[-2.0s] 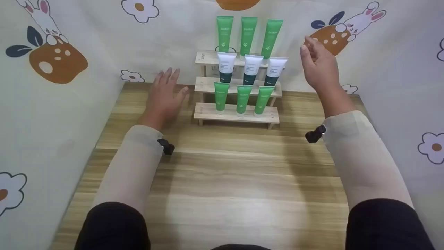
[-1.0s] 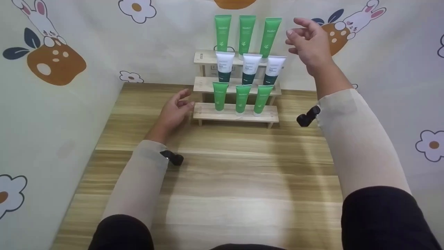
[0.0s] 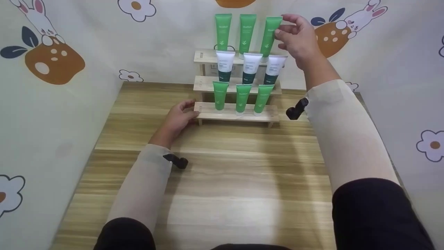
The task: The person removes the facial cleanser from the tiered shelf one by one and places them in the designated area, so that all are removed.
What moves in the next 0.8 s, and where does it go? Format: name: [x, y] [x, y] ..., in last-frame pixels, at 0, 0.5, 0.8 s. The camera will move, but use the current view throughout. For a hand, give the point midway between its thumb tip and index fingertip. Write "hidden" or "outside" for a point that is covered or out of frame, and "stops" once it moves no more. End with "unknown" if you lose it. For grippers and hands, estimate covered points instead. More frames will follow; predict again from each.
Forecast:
green cleanser tube: [269, 36] [273, 36] [289, 35]
right hand: [276, 26] [277, 27] [294, 27]

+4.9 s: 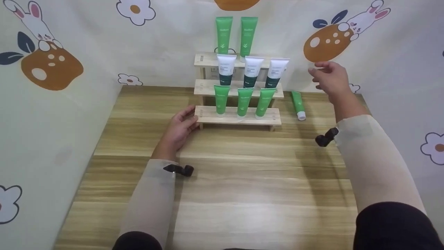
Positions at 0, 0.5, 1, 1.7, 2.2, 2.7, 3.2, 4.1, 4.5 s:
green cleanser tube: [247, 37] [247, 37] [247, 37] [247, 37] [249, 39] [262, 38] [282, 38] [314, 63] [320, 76]
right hand: [308, 69] [301, 43] [278, 29] [253, 22] [252, 27] [266, 27] [287, 28] [322, 53] [326, 65]

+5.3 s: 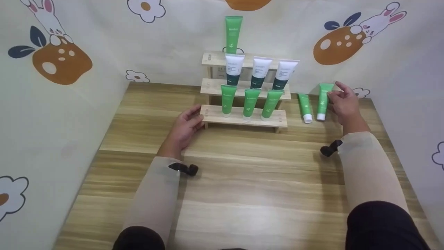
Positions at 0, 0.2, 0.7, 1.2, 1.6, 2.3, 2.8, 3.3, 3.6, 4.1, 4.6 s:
right hand: [328, 89] [326, 90] [319, 95] [320, 98] [329, 86] [317, 53] [292, 29] [259, 21] [246, 23] [237, 21] [241, 23]

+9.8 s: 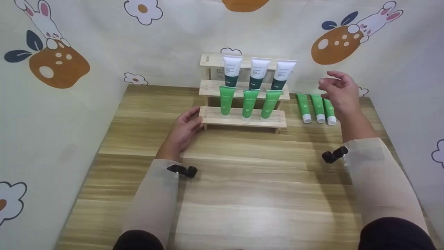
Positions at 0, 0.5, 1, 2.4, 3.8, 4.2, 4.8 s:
white and dark green cleanser tube: [282, 76] [282, 76] [282, 76] [295, 78] [350, 103] [348, 107] [341, 109]
right hand: [320, 78] [304, 77] [294, 71] [304, 69] [357, 91] [354, 96] [348, 97]

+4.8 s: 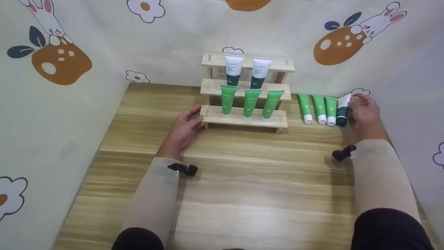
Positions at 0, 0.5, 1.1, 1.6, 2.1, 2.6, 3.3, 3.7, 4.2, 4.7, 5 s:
white and dark green cleanser tube: [259, 74] [259, 74] [259, 74] [259, 74] [259, 74] [259, 74] [261, 75] [270, 79] [288, 83] [307, 94] [307, 105]
right hand: [350, 98] [351, 100] [350, 95] [323, 82] [296, 76] [278, 66] [265, 66] [274, 68] [295, 71] [314, 81] [314, 93]

